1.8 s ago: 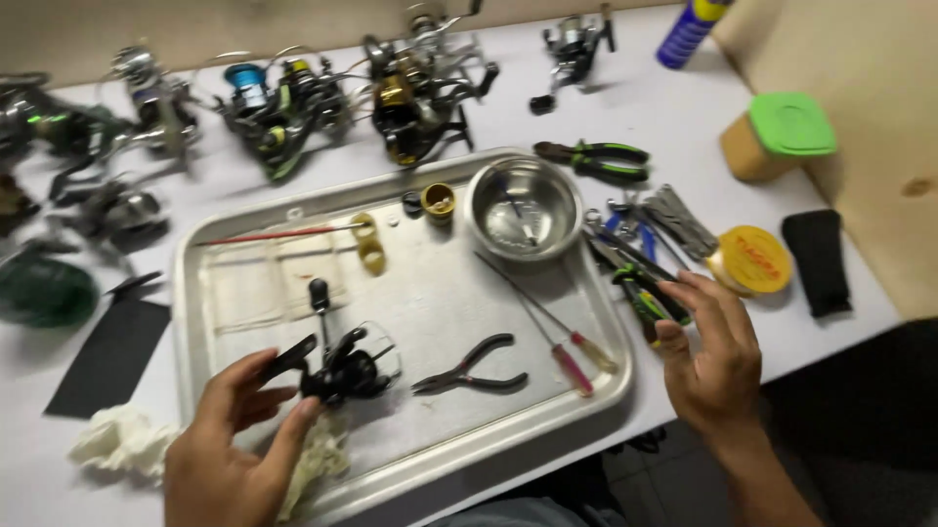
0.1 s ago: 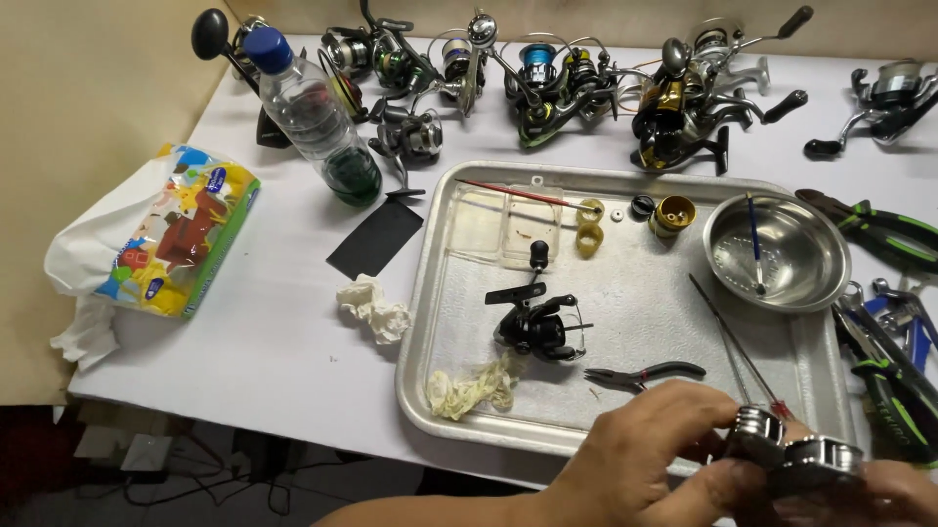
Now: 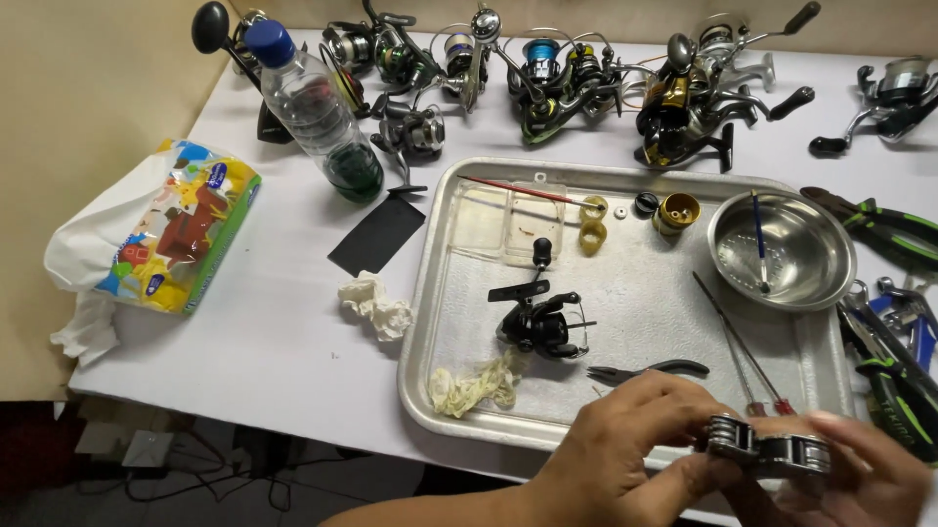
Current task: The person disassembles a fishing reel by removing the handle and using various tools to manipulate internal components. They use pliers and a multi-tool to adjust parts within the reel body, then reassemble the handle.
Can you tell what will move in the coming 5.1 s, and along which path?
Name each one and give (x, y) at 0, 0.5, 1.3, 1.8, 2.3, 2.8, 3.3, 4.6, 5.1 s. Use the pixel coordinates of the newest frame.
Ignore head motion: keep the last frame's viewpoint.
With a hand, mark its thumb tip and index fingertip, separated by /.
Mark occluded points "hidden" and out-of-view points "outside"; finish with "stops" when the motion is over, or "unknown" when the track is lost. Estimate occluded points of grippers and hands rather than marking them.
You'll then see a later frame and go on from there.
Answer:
silver folding multi-tool pliers: (767, 446) (664, 400) (673, 393) (575, 395) (709, 494) (712, 446) (631, 337) (717, 412) (830, 445)
left hand: (725, 461)/(735, 419) (671, 420)/(632, 418) (671, 398)/(652, 381) (499, 297)/(519, 300) (674, 517)/(664, 481) (682, 453)/(675, 449) (602, 346)/(610, 360) (673, 440)/(661, 381) (544, 315)/(496, 313)
right hand: (756, 469)/(794, 433) (649, 453)/(680, 401) (658, 431)/(672, 377) (647, 427)/(666, 411) (764, 443)/(774, 436) (857, 386)/(866, 397) (706, 404)/(727, 414) (749, 459)/(687, 368) (827, 481)/(768, 433)

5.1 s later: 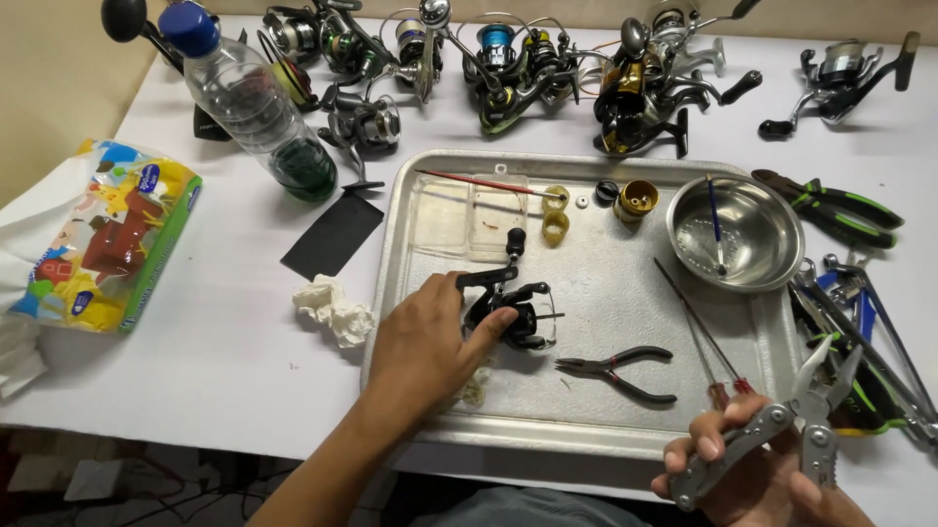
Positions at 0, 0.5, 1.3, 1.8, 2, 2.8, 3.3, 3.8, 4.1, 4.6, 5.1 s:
small black spinning reel: (507, 312) (501, 312) (513, 351) (521, 350) (521, 349) (531, 352) (531, 352) (534, 351) (537, 351) stops
silver folding multi-tool pliers: (791, 422) (765, 446) (639, 378) (631, 379) (628, 379) (636, 381) (636, 381) (635, 376) stops
left hand: (510, 309)/(462, 309) (482, 287)/(464, 323) (485, 304)/(506, 315) (486, 312)/(506, 309) (489, 314)/(505, 314) (502, 324)/(512, 331) (502, 325)/(511, 331) (510, 320)/(521, 317) (509, 315)/(529, 323) (515, 312)/(535, 322) (518, 309)/(538, 324)
right hand: (790, 457)/(734, 413) (748, 503)/(702, 424) (666, 385)/(649, 343) (654, 384)/(636, 340) (652, 390)/(634, 340) (676, 397)/(642, 336) (685, 412)/(645, 339) (696, 397)/(641, 337) (704, 393)/(651, 341) (707, 376)/(658, 335) (710, 377)/(665, 338)

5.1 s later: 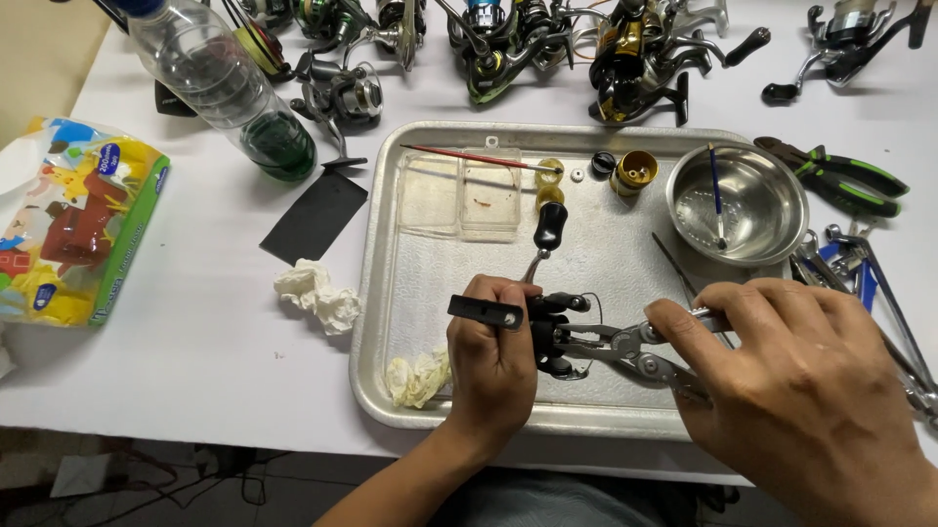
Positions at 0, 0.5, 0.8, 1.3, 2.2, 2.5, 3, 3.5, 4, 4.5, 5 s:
small black spinning reel: (538, 331) (534, 350) (537, 354) (544, 360) (542, 335) (534, 331) (526, 327) (510, 339) (519, 346) stops
silver folding multi-tool pliers: (640, 351) (656, 366) (647, 367) (652, 371) (652, 354) (641, 350) (631, 342) (638, 359) (628, 364) stops
left hand: (513, 291)/(534, 306) (514, 296)/(540, 317) (522, 301)/(547, 326) (533, 307)/(552, 332) (523, 301)/(553, 272) (519, 293)/(520, 295) (506, 285)/(514, 294) (483, 314)/(466, 322) (489, 331)/(469, 340) (495, 330)/(478, 338) (498, 330)/(484, 338)
right hand: (715, 358)/(669, 318) (705, 361)/(669, 318) (711, 363)/(656, 326) (712, 367)/(665, 332) (714, 357)/(672, 314) (720, 352)/(664, 307) (698, 333)/(655, 300) (694, 394)/(659, 321) (664, 400)/(640, 326) (667, 394)/(632, 327) (672, 392)/(634, 327)

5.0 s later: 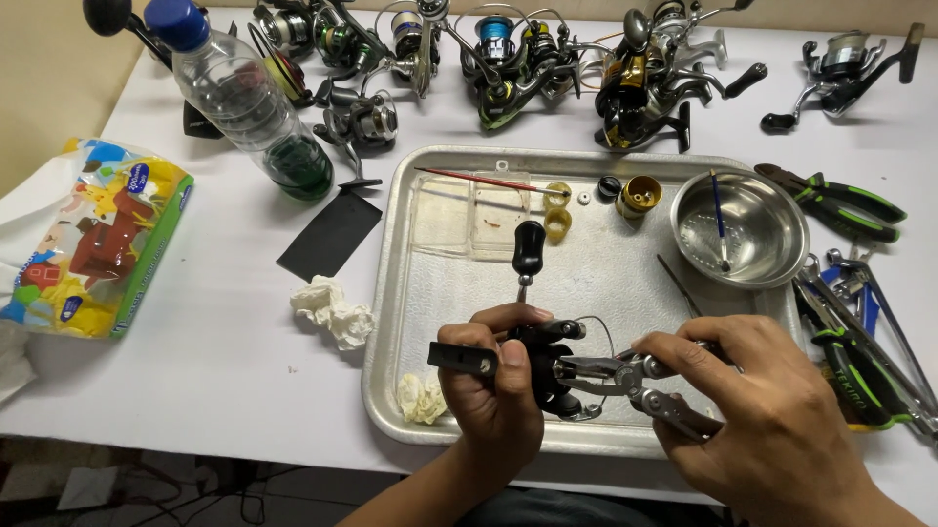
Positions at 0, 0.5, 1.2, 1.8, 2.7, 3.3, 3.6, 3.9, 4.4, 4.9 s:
small black spinning reel: (536, 365) (544, 367) (553, 369) (554, 363) (533, 366) (528, 364) (530, 361) (534, 365) (518, 352) (523, 374)
silver folding multi-tool pliers: (640, 384) (647, 385) (651, 386) (653, 382) (633, 382) (631, 381) (633, 377) (634, 385) (671, 379) (695, 395)
left hand: (512, 347)/(498, 354) (521, 346)/(507, 358) (530, 340)/(525, 350) (537, 334)/(547, 333) (509, 332)/(517, 335) (502, 309)/(515, 339) (504, 309)/(517, 339) (512, 311)/(540, 335) (489, 297)/(515, 323) (512, 312)/(507, 335)
right hand: (678, 410)/(641, 345) (688, 409)/(648, 348) (701, 412)/(658, 352) (703, 408)/(662, 347) (669, 418)/(640, 346) (681, 415)/(640, 347) (687, 409)/(643, 348) (688, 416)/(645, 348) (705, 426)/(678, 337) (718, 419)/(693, 349)

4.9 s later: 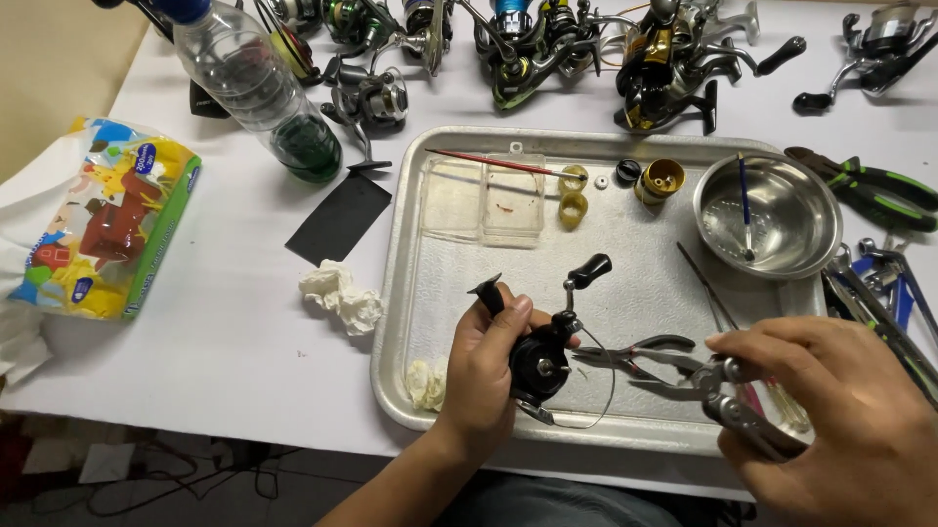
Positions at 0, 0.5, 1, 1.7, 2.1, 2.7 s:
small black spinning reel: (535, 363) (556, 376) (565, 378) (500, 330) (494, 312) (489, 300)
silver folding multi-tool pliers: (715, 389) (661, 398) (669, 398) (904, 357) outside outside
left hand: (525, 299)/(519, 323) (550, 316)/(574, 345) (559, 315)/(577, 347) (492, 286)/(483, 291) (484, 285)/(488, 281) (473, 293)/(478, 276)
right hand: (739, 414)/(716, 341) (715, 415)/(675, 361) (747, 403)/(683, 362) (866, 417)/(835, 340) outside outside

